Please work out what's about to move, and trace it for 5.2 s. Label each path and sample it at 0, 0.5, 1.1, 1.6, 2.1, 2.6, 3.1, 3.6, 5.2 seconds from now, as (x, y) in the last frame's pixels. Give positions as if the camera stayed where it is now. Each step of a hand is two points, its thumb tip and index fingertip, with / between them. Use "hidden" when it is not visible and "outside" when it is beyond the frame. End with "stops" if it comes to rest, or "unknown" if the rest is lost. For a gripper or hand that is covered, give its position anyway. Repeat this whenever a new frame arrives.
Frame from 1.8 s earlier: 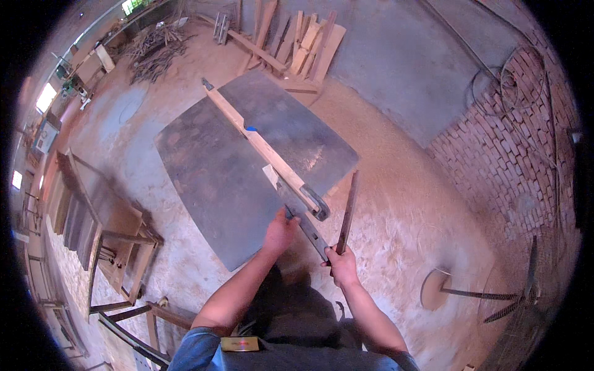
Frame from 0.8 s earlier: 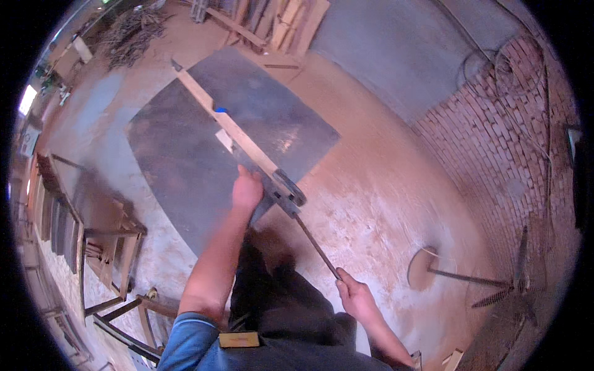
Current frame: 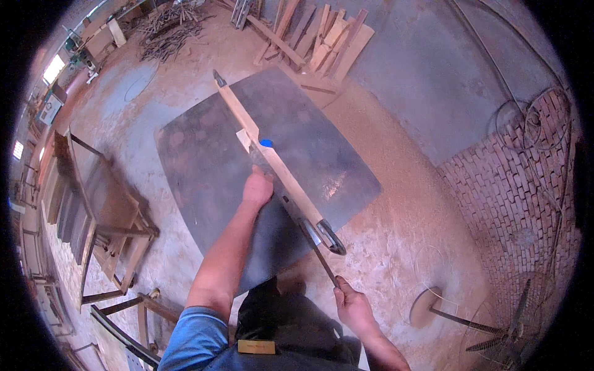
dark wooden push stick: (320, 257) (298, 225) (277, 195) (247, 177) (275, 213) (204, 232) (131, 257) (114, 255) (153, 252)
dark wooden slat with pale tip: (269, 178) (251, 150) (239, 130) (226, 114) (176, 206) (131, 335) outside (137, 366) hidden
dark wooden slat with pale edge: hidden hidden hidden hidden hidden (83, 244) (83, 244) (83, 244) (95, 261)
left hand: (268, 175)/(256, 171) (252, 152)/(245, 153) (238, 126)/(233, 130) (233, 114)/(226, 114) (173, 209)/(176, 203) (128, 336)/(135, 337) outside (132, 351)/(130, 356) (103, 271)/(103, 265)
right hand: (337, 291)/(339, 279) (316, 264)/(319, 253) (290, 229)/(295, 219) (266, 207)/(272, 199) (299, 243)/(303, 236) (223, 257)/(234, 243) (142, 265)/(146, 259) (119, 258)/(123, 252) (166, 273)/(168, 263)

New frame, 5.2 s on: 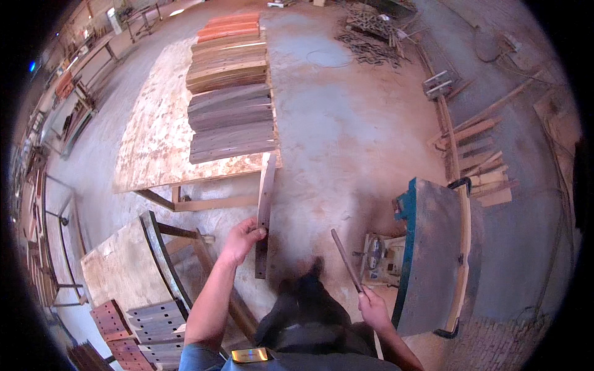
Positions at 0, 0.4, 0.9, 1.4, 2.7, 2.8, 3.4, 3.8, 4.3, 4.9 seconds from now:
dark wooden push stick: (348, 264) (380, 290) (432, 333) (431, 368) (419, 362) (420, 361) (430, 340) (436, 326) (442, 309) (448, 283)
dark wooden slat with pale edge: (265, 215) (305, 244) (403, 313) (438, 314) (433, 302) (433, 300) (438, 284) (441, 268) (443, 247) (442, 219)
left hand: (262, 233)/(266, 225) (279, 247)/(282, 235) (386, 308)/(400, 307) (434, 315)/(438, 312) (435, 303)/(431, 290) (435, 302)/(430, 289) (443, 276)/(437, 272) (445, 262)/(440, 259) (446, 245)/(441, 241) (447, 216)/(441, 212)
right hand: (360, 295)/(360, 285) (383, 323)/(381, 315) (415, 360)/(415, 360) outside outside outside (425, 361)/(424, 356) (431, 349)/(431, 344) (437, 333)/(435, 329) (444, 305)/(444, 301)

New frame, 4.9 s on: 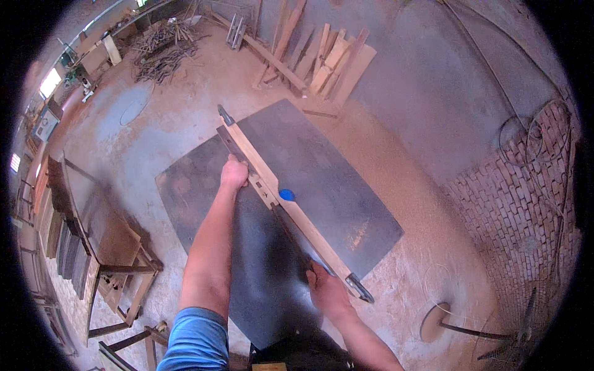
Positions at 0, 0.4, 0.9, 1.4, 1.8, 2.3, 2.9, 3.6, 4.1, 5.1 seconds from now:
dark wooden push stick: (292, 241) (273, 215) (296, 284) (284, 297) (248, 324) (197, 333) (154, 321) (127, 306) (122, 310) (128, 284)
dark wooden slat with pale edge: (245, 167) (240, 150) (219, 174) (156, 274) (151, 317) (135, 335) (115, 342) (101, 369) outside outside
left hand: (244, 161)/(238, 162) (241, 152)/(230, 153) (216, 176)/(220, 173) (151, 288)/(149, 278) (154, 328)/(150, 318) (137, 346)/(133, 338) (117, 352)/(113, 346) (99, 365)/(102, 369) outside outside
right hand: (309, 273)/(313, 263) (288, 250)/(293, 240) (310, 323)/(317, 318) (310, 326)/(313, 320) (281, 349)/(287, 339) (226, 356)/(233, 351) (176, 336)/(182, 330) (140, 309)/(146, 302) (133, 312)/(136, 307) (139, 286)/(144, 282)

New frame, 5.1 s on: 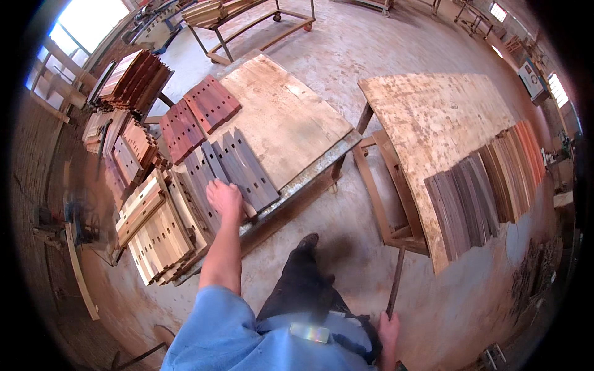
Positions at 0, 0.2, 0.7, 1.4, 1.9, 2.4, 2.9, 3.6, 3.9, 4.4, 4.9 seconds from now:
dark wooden push stick: (395, 283) (403, 292) (398, 305) (405, 298) (391, 327) (364, 339) outside outside outside outside outside
dark wooden slat with pale corner: (438, 221) (438, 221) (438, 221) (438, 221) (440, 220) (431, 223) (401, 335) outside outside outside outside
left hand: (229, 186)/(216, 181) (227, 185)/(217, 182) (213, 183)/(210, 186) (236, 177)/(230, 168) (427, 222)/(441, 208) (420, 215)/(430, 211) (401, 313)/(411, 323) outside outside outside outside
right hand: (383, 313)/(381, 317) (387, 322)/(385, 325) (379, 326)/(378, 329) (389, 316)/(384, 322) (368, 338)/(361, 343) (339, 345)/(331, 347) outside outside outside outside outside

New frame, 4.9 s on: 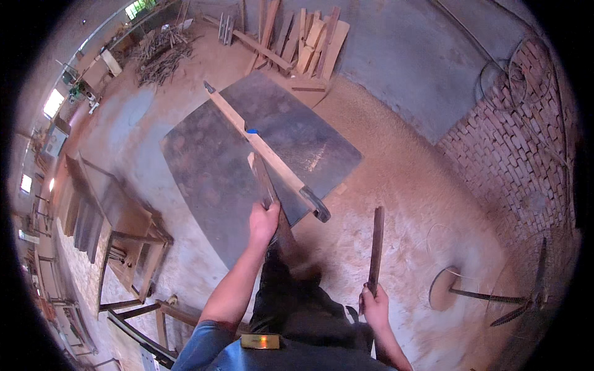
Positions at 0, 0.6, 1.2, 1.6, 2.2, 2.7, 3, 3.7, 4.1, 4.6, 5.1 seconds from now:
dark wooden push stick: (376, 255) (335, 263) (327, 252) (317, 239) (295, 212) (278, 191) (268, 180) (231, 170) (258, 202) (213, 222) (149, 251)
dark wooden slat with pale corner: (273, 206) (281, 188) (273, 179) (264, 169) (246, 149) (235, 134) (230, 127) (207, 112) (146, 180) (110, 305) (128, 362)
left hand: (276, 202)/(263, 203) (279, 188)/(265, 182) (272, 180)/(257, 174) (264, 170)/(250, 165) (248, 150)/(238, 149) (237, 136)/(232, 139) (232, 127)/(228, 131) (219, 119)/(220, 122) (165, 188)/(168, 184) (127, 300)/(131, 300) (144, 362)/(154, 368)
right hand: (364, 288)/(363, 288) (354, 301)/(355, 289) (346, 284)/(348, 274) (337, 271)/(339, 262) (310, 241)/(313, 233) (293, 222)/(297, 215) (282, 208)/(286, 202) (249, 191)/(253, 185) (275, 224)/(280, 217) (236, 235)/(238, 232) (159, 251)/(163, 249)

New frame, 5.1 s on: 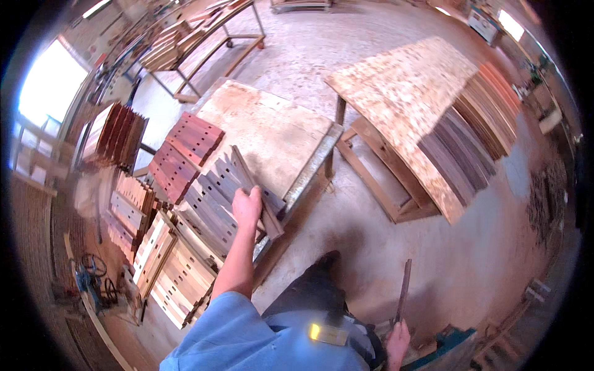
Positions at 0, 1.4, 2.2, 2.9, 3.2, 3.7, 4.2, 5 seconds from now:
dark wooden push stick: (404, 293) (453, 258) (421, 300) outside outside outside outside outside
dark wooden slat with pale corner: (256, 192) (328, 168) hidden hidden hidden hidden hidden hidden
dark wooden slat with holes: (441, 174) (440, 177) (438, 217) (442, 313) outside outside outside outside
left hand: (256, 188)/(245, 193) (430, 182)/(433, 162) (421, 225)/(420, 217) (414, 311)/(425, 303) (397, 364)/(411, 370) outside outside outside
right hand: (397, 325)/(396, 320) (451, 285)/(450, 282) (404, 328)/(407, 322) outside outside outside outside outside

